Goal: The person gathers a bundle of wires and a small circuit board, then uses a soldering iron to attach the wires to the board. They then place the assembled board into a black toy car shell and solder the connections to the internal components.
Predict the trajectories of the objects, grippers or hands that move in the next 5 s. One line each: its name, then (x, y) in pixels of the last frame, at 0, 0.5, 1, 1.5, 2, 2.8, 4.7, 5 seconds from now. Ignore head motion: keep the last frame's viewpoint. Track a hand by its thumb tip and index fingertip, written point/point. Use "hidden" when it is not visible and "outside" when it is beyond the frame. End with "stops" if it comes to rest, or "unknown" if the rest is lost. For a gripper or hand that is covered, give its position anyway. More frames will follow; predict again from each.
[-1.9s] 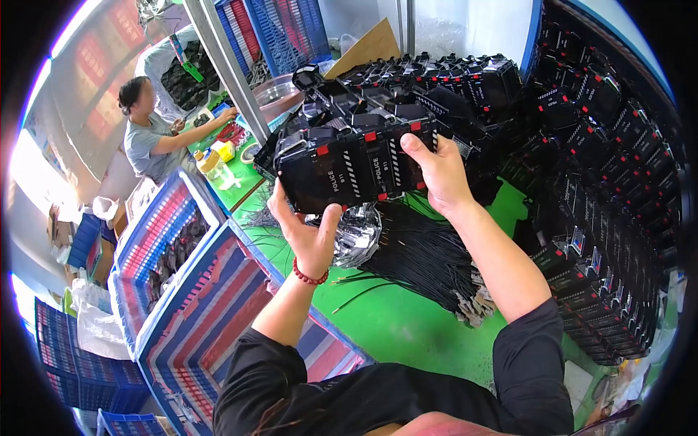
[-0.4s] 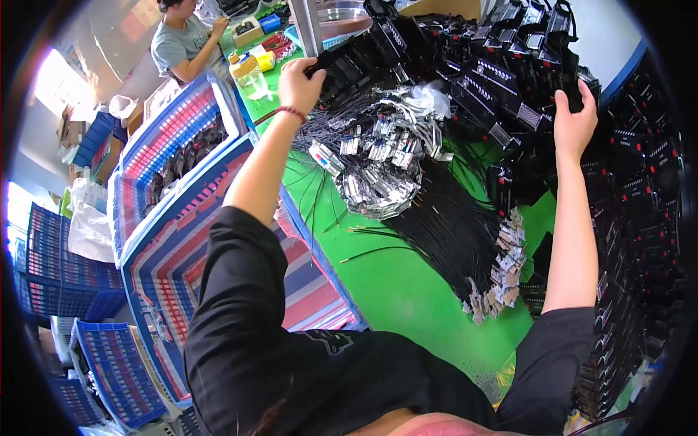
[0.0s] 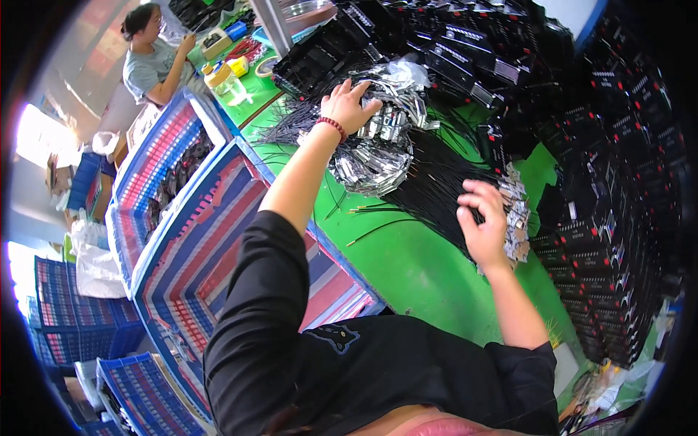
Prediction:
bundle of black wires with silver light bars: hidden hidden hidden outside outside hidden (426, 252) (345, 112)
left hand: (377, 103)/(363, 81) (367, 125)/(364, 107) (359, 135)/(351, 111) (518, 281)/(534, 264) (498, 254)/(511, 242) (471, 283)/(484, 277) (353, 215)/(388, 142) (280, 131)/(281, 117)
right hand: (462, 210)/(465, 204) (462, 300)/(465, 296) (476, 355)/(483, 351) outside outside (538, 337)/(543, 330) (511, 249)/(498, 189) (363, 54)/(368, 53)

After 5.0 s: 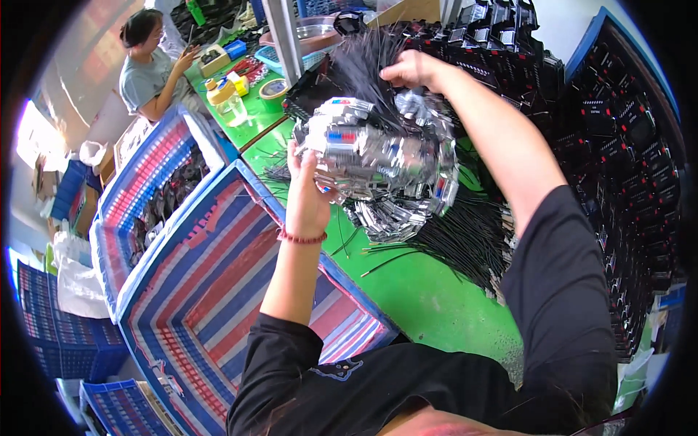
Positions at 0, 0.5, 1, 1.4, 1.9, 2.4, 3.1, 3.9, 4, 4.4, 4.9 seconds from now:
bundle of black wires with silver light bars: (376, 142) (375, 139) (397, 121) stops
left hand: (303, 155)/(298, 141) (313, 137)/(299, 120) (506, 332)/(529, 318) (499, 423)/(507, 431) (544, 370)/(553, 369) (548, 349)/(553, 347) (545, 347)/(547, 345) (548, 322)/(551, 324) (548, 323)/(552, 324) (557, 338)/(561, 343) (563, 381)/(568, 386)
right hand: (382, 84)/(385, 83) (460, 92)/(452, 98) (531, 430)/(533, 424) outside outside outside outside outside outside unknown

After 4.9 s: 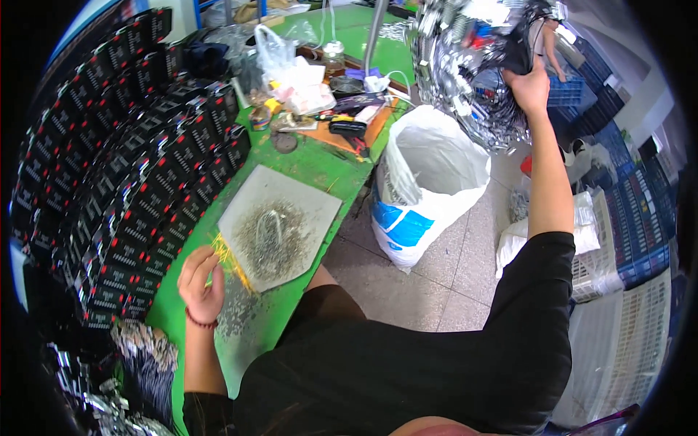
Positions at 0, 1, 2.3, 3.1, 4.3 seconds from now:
bundle of black wires with silver light bars: (480, 60) hidden (103, 400) (101, 410) (101, 410)

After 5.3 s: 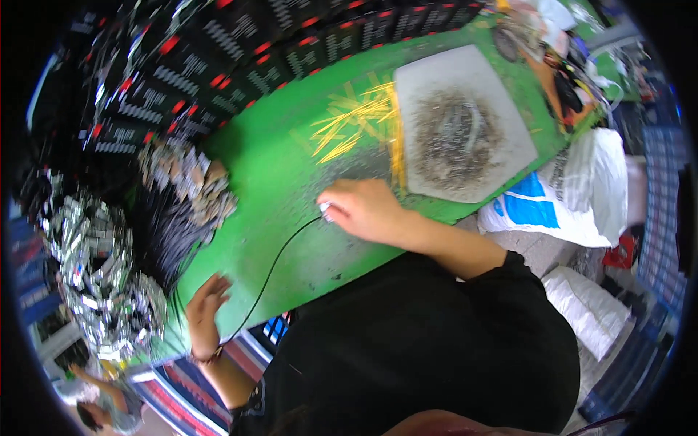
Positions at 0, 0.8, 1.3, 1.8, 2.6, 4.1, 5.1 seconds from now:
bundle of short yellow wires: hidden outside outside outside (349, 143) (387, 167) (381, 195)
small colorful paper box: hidden hidden hidden hidden (479, 18) (425, 131) (423, 134)
thin rubber band: hidden hidden hidden hidden hidden (383, 167) (380, 194)
left hand: (214, 295)/(216, 277) (254, 236)/(252, 221) (239, 195)/(241, 188) (241, 191)/(243, 187) (327, 128)/(343, 118) (366, 158)/(367, 127) (400, 195)/(406, 173)
right hand: (328, 212)/(328, 205) (522, 38)/(519, 38) (499, 7)/(502, 6) outside/(521, 3) (475, 34)/(482, 36) (442, 175)/(451, 165) (399, 196)/(409, 187)

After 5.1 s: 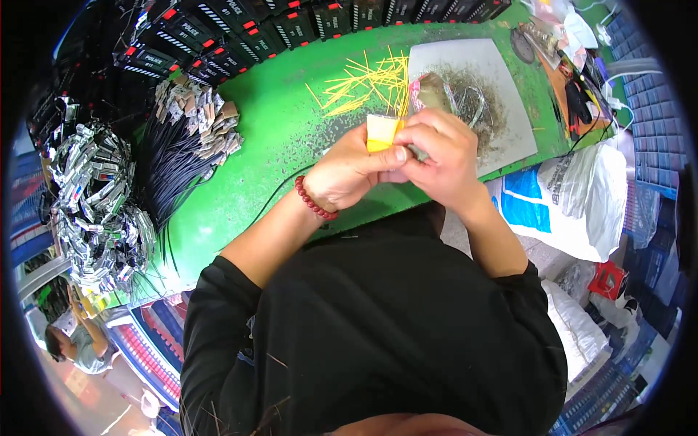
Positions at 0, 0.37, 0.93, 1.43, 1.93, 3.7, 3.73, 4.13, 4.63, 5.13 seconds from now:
bundle of short yellow wires: (381, 133) (376, 140) (359, 151) (365, 118) (436, 99) (436, 100) (435, 100) (433, 87) (414, 82) (432, 81)
thin rubber band: (381, 142) (384, 150) (379, 139) (486, 142) (494, 195) hidden hidden hidden hidden hidden
left hand: (399, 143)/(408, 129) (395, 170)/(396, 153) (373, 186)/(390, 150) (382, 138)/(389, 119) (428, 95)/(436, 83) (423, 84)/(440, 86) (422, 82)/(439, 84) (402, 83)/(407, 76) (358, 99)/(360, 92) (345, 105)/(344, 100)
right hand: (398, 148)/(408, 139) (400, 149)/(408, 146) (394, 129)/(400, 131) (488, 144)/(490, 143) (491, 197)/(496, 198) (477, 167)/(478, 161) (476, 152)/(477, 142) (433, 101)/(450, 104) (413, 90)/(428, 102) (426, 104)/(436, 102)

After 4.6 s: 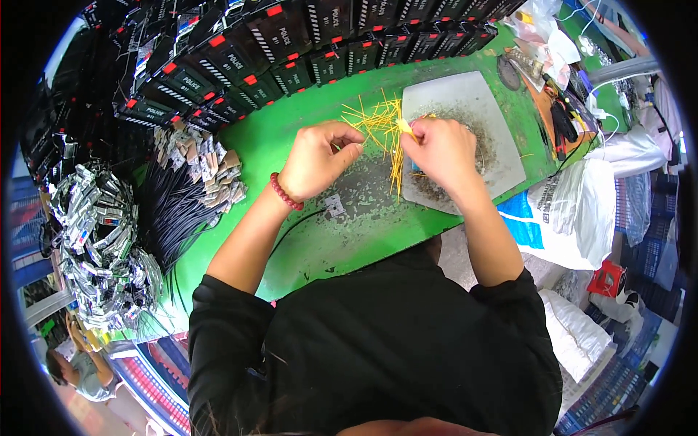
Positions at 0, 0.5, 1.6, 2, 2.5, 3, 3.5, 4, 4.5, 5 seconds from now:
bundle of short yellow wires: (408, 128) (425, 128) (424, 135) (427, 126) (450, 125) (371, 159) (340, 157) (316, 155) (312, 159) (307, 158)
small colorful paper box: (414, 147) (422, 145) (422, 141) (425, 135) (445, 132) (368, 161) (340, 163) (318, 163) (313, 164) (309, 164)
left hand: (357, 149)/(358, 142) (344, 154)/(343, 148) (412, 179)/(408, 177) (410, 177)/(405, 175) (389, 164)/(378, 141) (359, 144)/(361, 130) (319, 144)/(333, 137) (291, 148)/(306, 138) (287, 151)/(299, 141) (280, 151)/(294, 140)
right hand: (407, 137)/(422, 147) (420, 151)/(429, 148) (435, 165)/(438, 158) (438, 156)/(445, 153) (457, 163)/(465, 161) (396, 182)/(403, 168) (353, 167)/(360, 156) (351, 113)/(355, 111) (312, 148)/(323, 137) (337, 140)/(341, 124)

